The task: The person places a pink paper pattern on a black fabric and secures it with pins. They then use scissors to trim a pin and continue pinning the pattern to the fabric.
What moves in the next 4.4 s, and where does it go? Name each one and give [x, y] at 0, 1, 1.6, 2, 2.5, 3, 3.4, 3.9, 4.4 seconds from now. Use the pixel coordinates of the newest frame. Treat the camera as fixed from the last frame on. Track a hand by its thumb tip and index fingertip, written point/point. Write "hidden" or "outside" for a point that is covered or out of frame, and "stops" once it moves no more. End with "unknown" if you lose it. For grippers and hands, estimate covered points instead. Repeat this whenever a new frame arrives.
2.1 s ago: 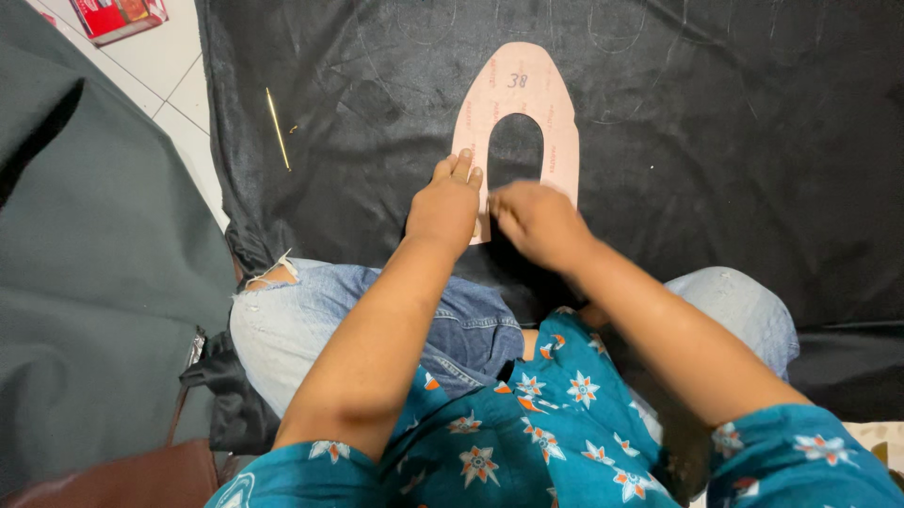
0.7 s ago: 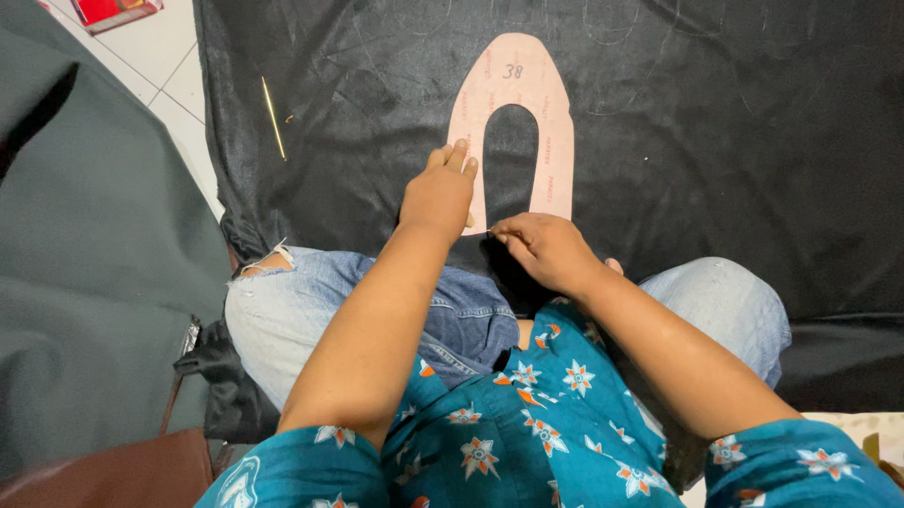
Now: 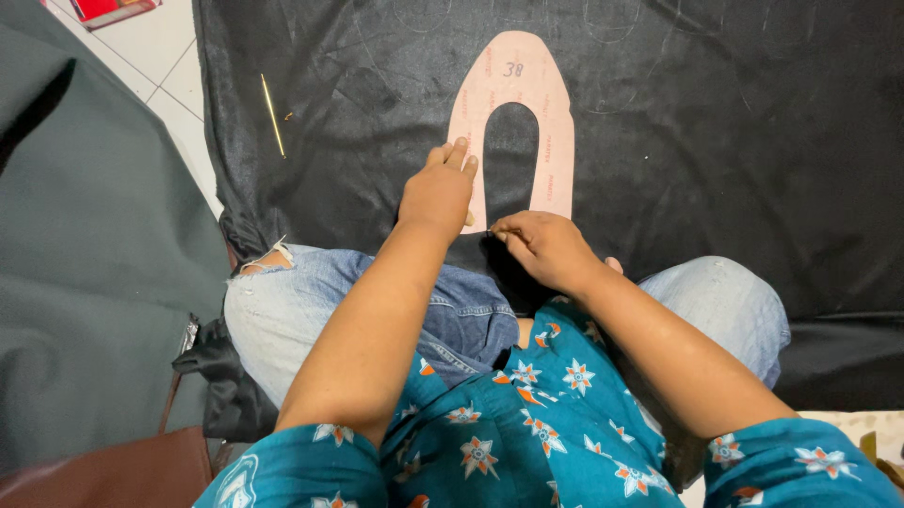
thin yellow pin: [492, 231] [458, 238] [463, 236] [455, 235] [475, 235] [494, 231] [492, 180] [451, 216] [448, 224]
left hand: [464, 221]/[473, 157] [460, 218]/[473, 157] [457, 216]/[472, 159] [458, 214]/[473, 156] [460, 218]/[472, 157] [461, 221]/[473, 158] [496, 210]/[483, 175] [515, 237]/[514, 193] [518, 235]/[516, 186]
right hand: [507, 236]/[496, 230] [479, 247]/[464, 236] [476, 245]/[465, 235] [467, 244]/[455, 234] [485, 242]/[477, 235] [501, 239]/[495, 230] [508, 193]/[501, 185] [458, 218]/[450, 215] [458, 228]/[449, 223]

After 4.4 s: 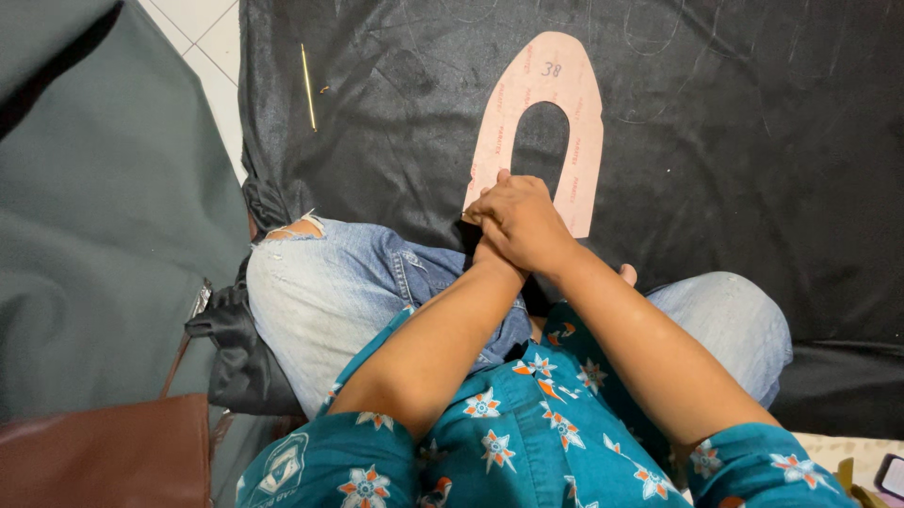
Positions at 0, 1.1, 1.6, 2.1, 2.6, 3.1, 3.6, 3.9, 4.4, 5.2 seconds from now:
thin yellow pin: [472, 216] [482, 178] [482, 177] [482, 173] [494, 123] [514, 97] [534, 71] [546, 55] [417, 71] [352, 54]
left hand: [534, 236]/[536, 188] [530, 236]/[535, 202] [531, 229]/[531, 190] [530, 236]/[533, 204] [522, 225]/[516, 201] [516, 199]/[514, 168] [509, 185]/[509, 133] [508, 187]/[510, 135] [572, 210]/[565, 164] [582, 186]/[558, 121]
right hand: [482, 221]/[473, 216] [488, 184]/[481, 181] [489, 181]/[483, 180] [491, 173]/[483, 170] [498, 123]/[490, 119] [507, 93]/[504, 89] [524, 58]/[523, 56] [554, 56]/[549, 46] [424, 137]/[413, 74] [303, 128]/[310, 122]

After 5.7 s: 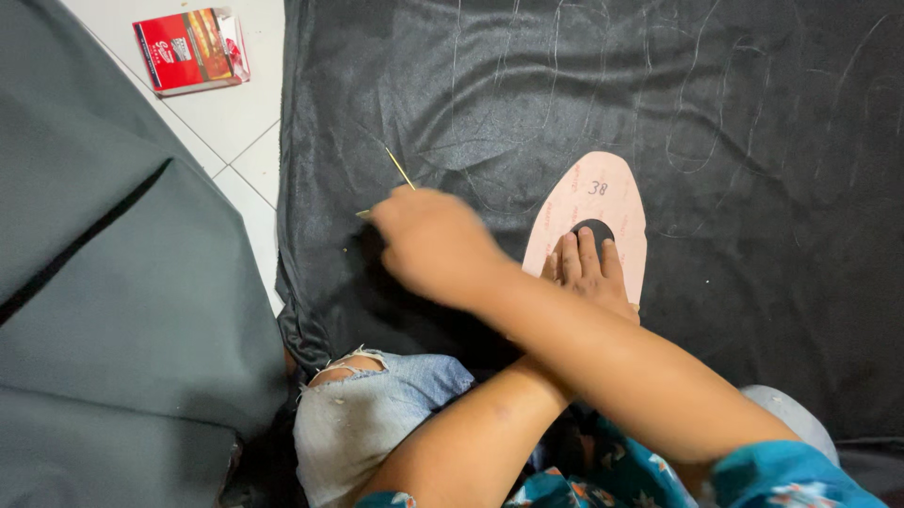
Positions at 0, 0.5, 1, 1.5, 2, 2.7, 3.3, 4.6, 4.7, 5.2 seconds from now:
thin yellow pin: [367, 214] [586, 217] [562, 223] hidden hidden hidden [634, 157] [635, 160] [641, 164] [652, 305]
left hand: [627, 309]/[602, 241] [621, 296]/[608, 235] [615, 293]/[599, 265] [619, 288]/[603, 231] [610, 302]/[594, 264] [611, 299]/[577, 237] [613, 303]/[601, 242] [603, 317]/[623, 267] [597, 316]/[622, 268] [605, 326]/[623, 272]
right hand: [397, 241]/[392, 228] [585, 218]/[581, 206] [572, 230]/[556, 222] [564, 260]/[558, 256] [558, 253]/[549, 247] [595, 182]/[583, 173] [633, 157]/[630, 154] [634, 160]/[628, 154] [642, 168]/[637, 164] [668, 318]/[659, 308]

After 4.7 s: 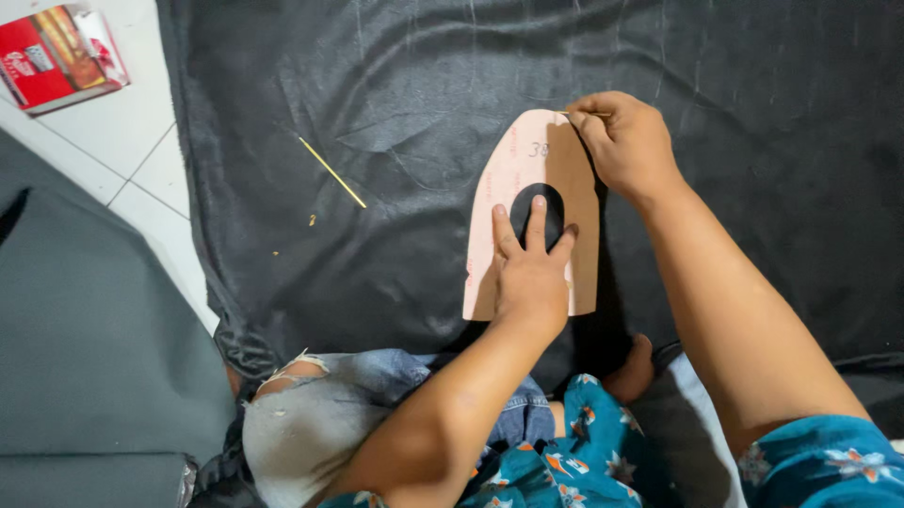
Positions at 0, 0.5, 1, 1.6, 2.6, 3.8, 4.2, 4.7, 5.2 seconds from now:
pink U-shaped paper pattern: [538, 168] [538, 168] [538, 168] [538, 168] [536, 170] [540, 178] [427, 147] [537, 275] [577, 174]
thin yellow pin: [582, 113] [611, 260] [613, 321] [570, 327] [570, 187] [602, 295] [686, 253] [641, 288] [645, 286]
left hand: [554, 279]/[574, 225] [563, 288]/[576, 230] [560, 288]/[570, 221] [547, 255]/[523, 197] [500, 197]/[507, 180] [496, 281]/[498, 275] [407, 304]/[400, 280] [463, 313]/[466, 304] [477, 314]/[480, 306]
right hand: [579, 117]/[575, 113] [623, 271]/[614, 262] [624, 336]/[614, 323] [586, 342]/[571, 326] [561, 188]/[558, 181] [603, 303]/[591, 279] [675, 278]/[656, 258] [632, 308]/[610, 268] [627, 307]/[623, 277]

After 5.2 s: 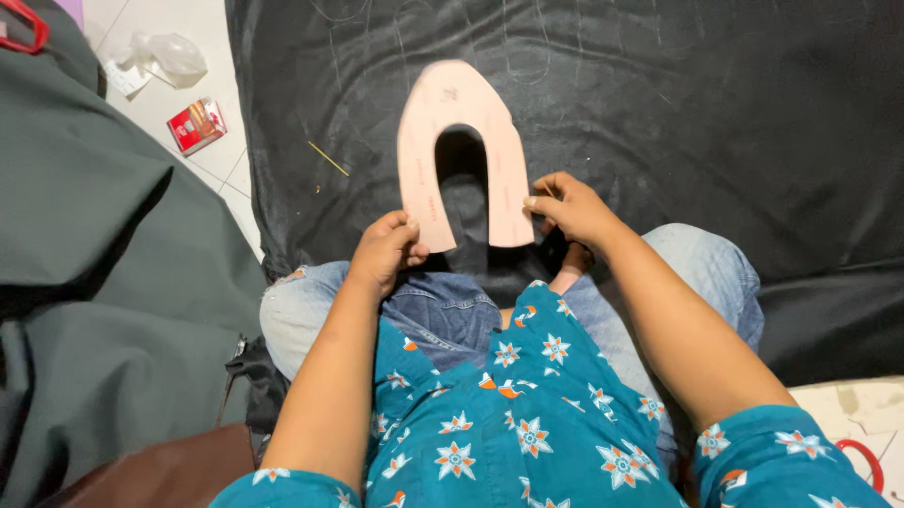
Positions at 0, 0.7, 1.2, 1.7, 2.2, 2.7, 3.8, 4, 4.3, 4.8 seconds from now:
pink U-shaped paper pattern: [453, 110] [477, 137] stops
thin yellow pin: [548, 189] [540, 184] [467, 237] [457, 242] [446, 235] [435, 226] [446, 230] [444, 232] [463, 238] [460, 243]
left hand: [416, 225]/[421, 222] [436, 226]/[422, 208] [452, 238]/[460, 238] [443, 231]/[448, 238] [430, 218]/[435, 222] [423, 213]/[429, 216] [433, 225]/[431, 232] [434, 228]/[433, 233] [449, 250]/[450, 238] [456, 251]/[455, 247]
right hand: [530, 204]/[537, 190] [532, 202]/[538, 182] [478, 249]/[463, 238] [468, 252]/[468, 251] [470, 248]/[472, 251] [470, 242]/[466, 245] [477, 234]/[472, 230] [472, 235]/[474, 238] [477, 235]/[479, 239] [474, 237]/[469, 244]

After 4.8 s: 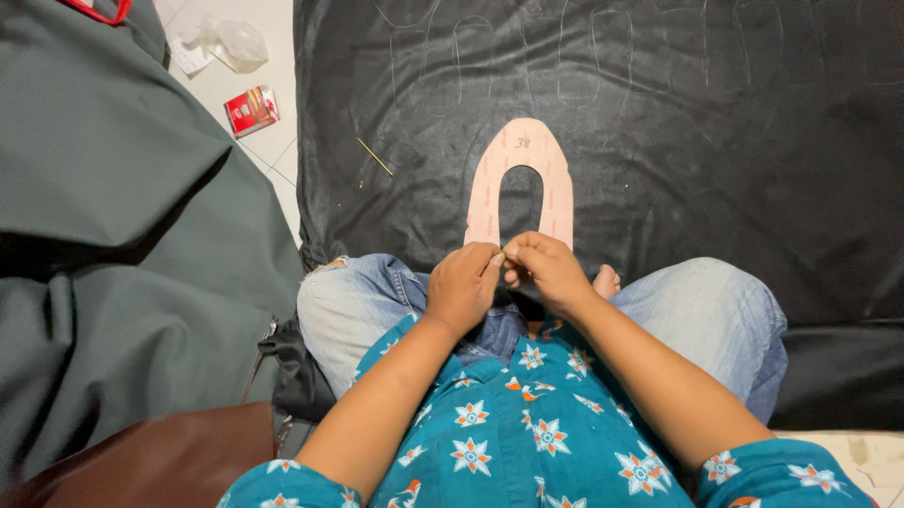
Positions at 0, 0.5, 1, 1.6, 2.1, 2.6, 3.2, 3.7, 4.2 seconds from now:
thin yellow pin: [222, 61] [222, 61] [222, 61] [222, 61] hidden hidden hidden hidden [483, 202]
red-handled scissors: [862, 497] [862, 497] [862, 497] [862, 497] [862, 497] [862, 497] [862, 497] outside [827, 486]
left hand: [499, 261]/[498, 256] [486, 261]/[480, 262] [394, 200]/[391, 200] [264, 107]/[253, 113] [237, 66]/[209, 57] [238, 80]/[219, 72] [453, 213]/[450, 202] [457, 222]/[454, 208] [460, 206]/[466, 200]
right hand: [513, 250]/[507, 256] [540, 236]/[532, 242] [542, 245]/[546, 234] [445, 242]/[439, 191] [451, 243]/[444, 201] [447, 233]/[444, 200] [544, 229]/[552, 227] [795, 482]/[821, 479] [845, 476]/[836, 481]

